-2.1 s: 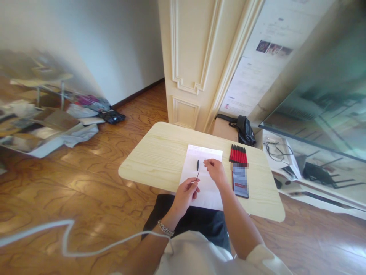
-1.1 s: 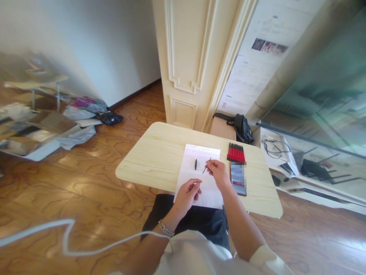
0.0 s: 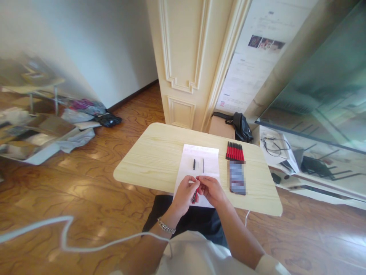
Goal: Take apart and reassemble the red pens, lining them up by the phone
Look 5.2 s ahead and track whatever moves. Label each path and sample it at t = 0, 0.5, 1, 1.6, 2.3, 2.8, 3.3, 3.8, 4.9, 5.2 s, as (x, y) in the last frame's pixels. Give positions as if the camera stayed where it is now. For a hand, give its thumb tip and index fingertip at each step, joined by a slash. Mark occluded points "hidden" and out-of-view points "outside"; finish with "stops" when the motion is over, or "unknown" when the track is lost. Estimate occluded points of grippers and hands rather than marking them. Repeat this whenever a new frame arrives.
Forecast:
red pen barrel: (195, 191) (196, 192) (193, 191) (205, 177) (212, 168) (213, 168) (212, 165) (197, 181) stops
small white pen clicker piece: (198, 180) (207, 166) (206, 164) (206, 165) (207, 167) (207, 167) (207, 167) (207, 167) (203, 170) (200, 173)
left hand: (200, 180)/(197, 182) (200, 183)/(199, 183) (197, 181)/(198, 180) (201, 179)/(200, 174) (195, 180)/(193, 180) (191, 181)/(189, 196) (192, 183)/(189, 198) (198, 180)/(200, 176) (199, 182)/(200, 181) (198, 182)/(199, 181)
right hand: (200, 178)/(196, 182) (207, 166)/(207, 166) (208, 163)/(207, 163) (206, 175)/(206, 175) (214, 165)/(214, 167) (203, 188)/(206, 199) (210, 163)/(214, 165) (200, 177)/(196, 179) (207, 169)/(205, 168) (203, 172)/(201, 172)

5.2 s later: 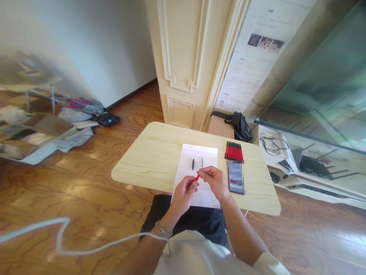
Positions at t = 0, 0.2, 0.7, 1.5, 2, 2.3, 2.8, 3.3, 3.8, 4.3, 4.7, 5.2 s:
red pen barrel: (195, 182) (194, 183) (194, 182) (195, 183) (194, 183) (193, 184) (190, 181) (194, 182) (194, 182) (193, 182) (190, 182) (188, 182)
thin ink refill: (202, 163) (202, 163) (202, 163) (210, 162) (200, 172) (200, 175) (196, 170) (200, 171) (201, 171) (199, 172) (195, 173) (193, 171)
small pen spring: (198, 164) (198, 164) (198, 164) (198, 164) (198, 164) (198, 164) (198, 163) (205, 161) (204, 165) (201, 167) (194, 172) (193, 170)
left hand: (197, 183)/(198, 181) (196, 183)/(197, 182) (196, 183)/(197, 182) (198, 184)/(198, 183) (197, 184)/(197, 183) (196, 184)/(196, 183) (193, 183)/(192, 182) (197, 184)/(196, 183) (196, 184)/(196, 183) (195, 184)/(195, 183) (193, 184)/(193, 183) (191, 184)/(190, 183)
right hand: (202, 172)/(200, 172) (201, 173)/(199, 172) (205, 164)/(204, 163) (213, 159)/(211, 158) (200, 172)/(198, 174) (199, 177)/(199, 177) (200, 164)/(200, 165) (208, 160)/(206, 160) (207, 161)/(205, 162) (203, 164)/(202, 164) (196, 172)/(194, 171) (194, 161)/(195, 162)

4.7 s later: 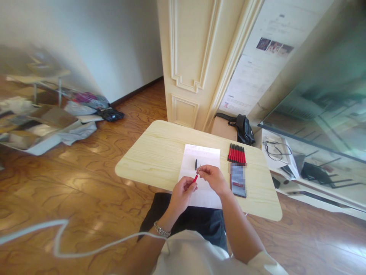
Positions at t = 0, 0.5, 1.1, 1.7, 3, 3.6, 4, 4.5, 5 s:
black pen grip tip: (196, 164) (199, 163) (209, 160) (203, 170) (202, 171) (203, 171) (203, 171) (202, 170) (197, 167)
right hand: (200, 172)/(197, 171) (197, 161)/(198, 162) (213, 157)/(213, 154) (205, 166)/(204, 163) (205, 169)/(201, 167) (202, 170)/(202, 169) (203, 170)/(201, 168) (202, 170)/(200, 168) (205, 173)/(200, 165)

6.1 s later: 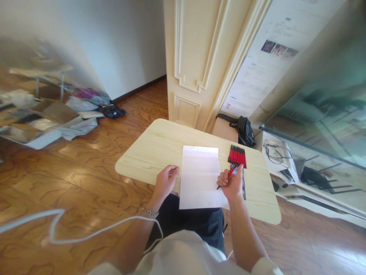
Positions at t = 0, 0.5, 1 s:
red pen barrel: (230, 173) (231, 170) (235, 162)
black pen grip tip: (220, 186) (221, 181) (224, 169)
left hand: (180, 170)/(180, 170) (202, 164)/(205, 161) (204, 164)/(206, 159)
right hand: (242, 167)/(229, 180) (238, 160)/(231, 173) (245, 152)/(234, 159)

